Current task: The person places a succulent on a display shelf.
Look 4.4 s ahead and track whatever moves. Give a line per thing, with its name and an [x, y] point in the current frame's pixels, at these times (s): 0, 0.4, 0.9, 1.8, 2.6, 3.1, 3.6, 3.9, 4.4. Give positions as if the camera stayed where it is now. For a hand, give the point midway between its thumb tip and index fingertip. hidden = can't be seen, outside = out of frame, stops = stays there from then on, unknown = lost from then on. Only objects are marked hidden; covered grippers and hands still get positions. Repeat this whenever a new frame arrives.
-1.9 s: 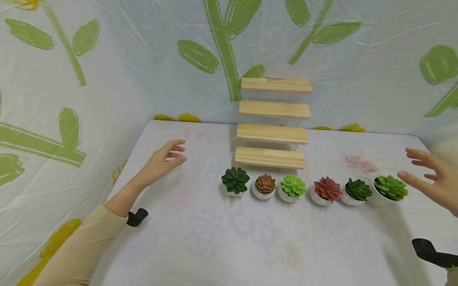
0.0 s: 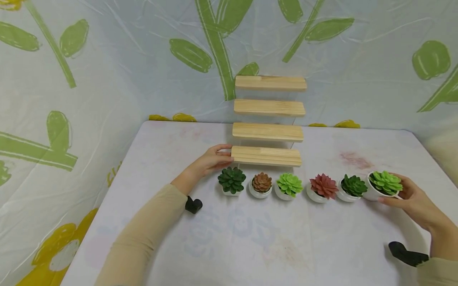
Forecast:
green succulent in tall white pot: [382, 186] [384, 183] [388, 160] [353, 105] [307, 76] [289, 72] [277, 69] stops
right hand: [391, 188] [391, 185] [395, 161] [361, 106] [313, 73] [296, 67] [284, 66] [283, 70] [297, 64]

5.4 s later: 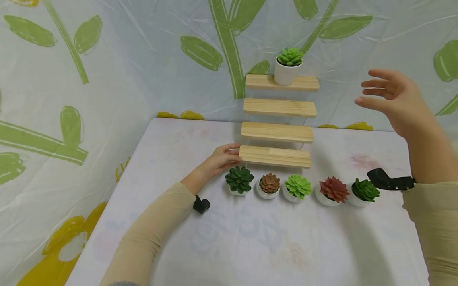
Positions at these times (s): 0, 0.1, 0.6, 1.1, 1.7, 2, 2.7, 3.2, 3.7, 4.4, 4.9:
dark green succulent in round ribbed pot: [363, 193] [363, 193] [363, 193] [363, 193] [363, 193] [363, 193] [364, 192] [364, 189] [366, 179] [366, 163] [354, 150]
right hand: [369, 87] [373, 94] [380, 135] [380, 167] [383, 186] [378, 190] [369, 194] [371, 190] [372, 176] [373, 165] [360, 152]

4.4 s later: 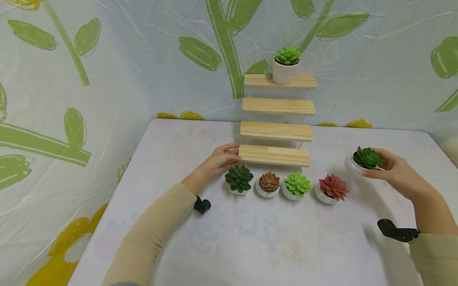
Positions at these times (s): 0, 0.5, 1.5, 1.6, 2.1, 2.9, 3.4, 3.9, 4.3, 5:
dark green succulent in round ribbed pot: [364, 160] [352, 148] [323, 120] [319, 118] [301, 103] [275, 99] [267, 96] [264, 95] stops
right hand: [371, 163] [359, 150] [329, 122] [324, 119] [305, 105] [279, 99] [272, 95] [270, 94] [272, 93] [288, 94]

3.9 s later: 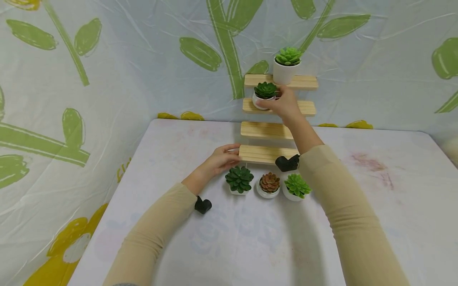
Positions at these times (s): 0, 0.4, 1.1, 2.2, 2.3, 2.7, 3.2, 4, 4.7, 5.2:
right hand: [270, 94] [273, 94] [289, 95] [332, 132] [335, 137] [352, 154] [360, 175] [352, 191] [339, 190] [339, 191]

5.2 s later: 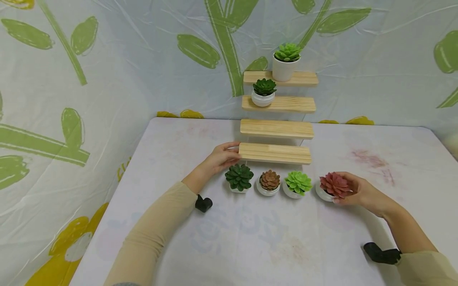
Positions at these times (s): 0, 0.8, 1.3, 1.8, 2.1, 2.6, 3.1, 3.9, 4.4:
red succulent in white pot: [333, 187] [332, 185] [332, 179] [334, 166] [333, 159] [327, 145] [322, 128] [310, 105] [302, 97]
right hand: [339, 189] [339, 187] [339, 181] [341, 169] [339, 161] [333, 148] [328, 131] [316, 108] [306, 99]

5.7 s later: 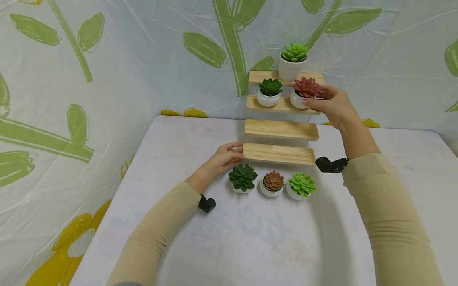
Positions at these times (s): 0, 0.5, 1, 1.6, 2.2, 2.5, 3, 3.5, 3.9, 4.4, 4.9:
lime green succulent in round pot: [301, 186] [301, 186] [301, 186] [301, 186] [301, 186] [301, 186] [301, 186] [302, 185] [303, 184] [306, 177] [304, 159]
right hand: [313, 94] [328, 97] [338, 118] [328, 160] [322, 184] [317, 187] [311, 186] [308, 188] [308, 186] [311, 179] [309, 160]

